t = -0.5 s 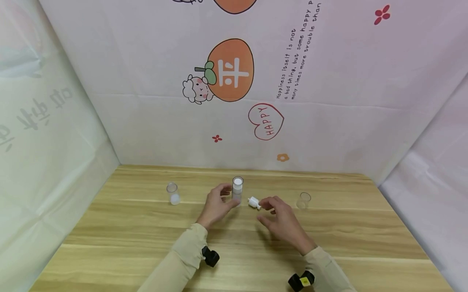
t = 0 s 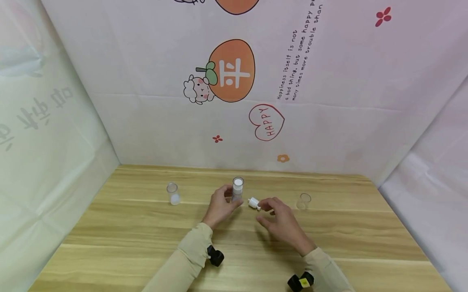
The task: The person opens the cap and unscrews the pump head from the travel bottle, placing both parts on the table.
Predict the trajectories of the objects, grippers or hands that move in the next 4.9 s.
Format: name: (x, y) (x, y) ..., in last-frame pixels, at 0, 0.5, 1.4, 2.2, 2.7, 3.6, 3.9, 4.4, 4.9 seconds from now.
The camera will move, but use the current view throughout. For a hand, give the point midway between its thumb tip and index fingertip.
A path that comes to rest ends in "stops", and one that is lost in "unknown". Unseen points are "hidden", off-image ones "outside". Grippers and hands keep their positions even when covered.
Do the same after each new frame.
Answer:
clear travel bottle body: (237, 197) (237, 197) (232, 203) (232, 208) (232, 207) (232, 205) (231, 206) stops
clear plastic cap: (238, 183) (240, 184) (249, 197) (252, 206) (252, 205) (252, 204) (252, 205) (253, 205) (260, 204)
white pump head: (238, 187) (239, 188) (245, 199) (247, 206) stops
left hand: (244, 194) (245, 194) (243, 203) (243, 209) (243, 208) (243, 207) (243, 208) (242, 209) (239, 210)
right hand: (262, 212) (262, 212) (258, 205) (253, 208) (253, 206) (254, 206) (254, 207) (254, 208) (258, 206)

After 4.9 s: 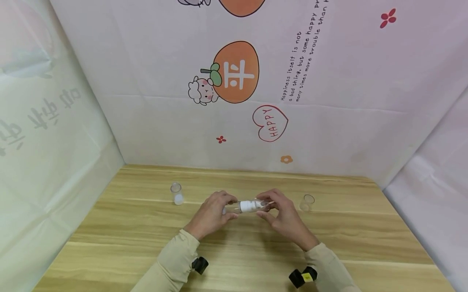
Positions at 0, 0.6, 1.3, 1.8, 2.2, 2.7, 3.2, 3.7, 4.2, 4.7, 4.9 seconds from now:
clear plastic cap: (263, 204) (277, 200) (282, 196) (280, 198) stops
right hand: (261, 207) (271, 200) (279, 196) (280, 197) (280, 198) (281, 199) (281, 199) (282, 196) (277, 197) (267, 197) (262, 199)

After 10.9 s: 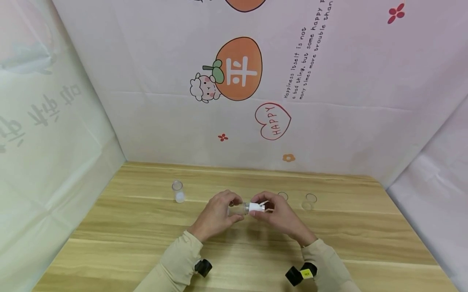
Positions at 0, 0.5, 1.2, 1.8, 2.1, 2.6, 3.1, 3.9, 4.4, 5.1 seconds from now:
clear travel bottle body: (238, 209) (231, 207) (216, 193) (206, 188) (203, 188) (202, 188) (201, 188) (202, 189) (204, 191) (204, 193)
white pump head: (256, 208) (257, 206) (255, 206) (251, 205) (244, 203) (232, 201) (228, 200) stops
left hand: (247, 211) (240, 208) (226, 193) (215, 187) (212, 187) (210, 187) (210, 188) (211, 189) stops
right hand: (255, 209) (257, 208) (255, 207) (251, 206) (244, 204) (233, 202) stops

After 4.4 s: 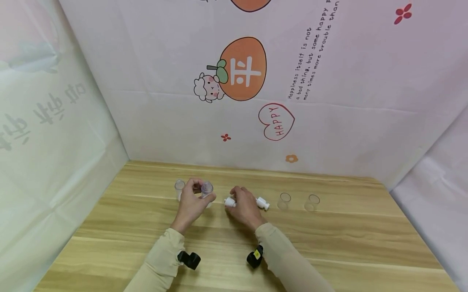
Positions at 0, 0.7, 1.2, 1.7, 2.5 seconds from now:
right hand: (233, 201) (232, 200) (233, 200) (242, 205) (257, 210)

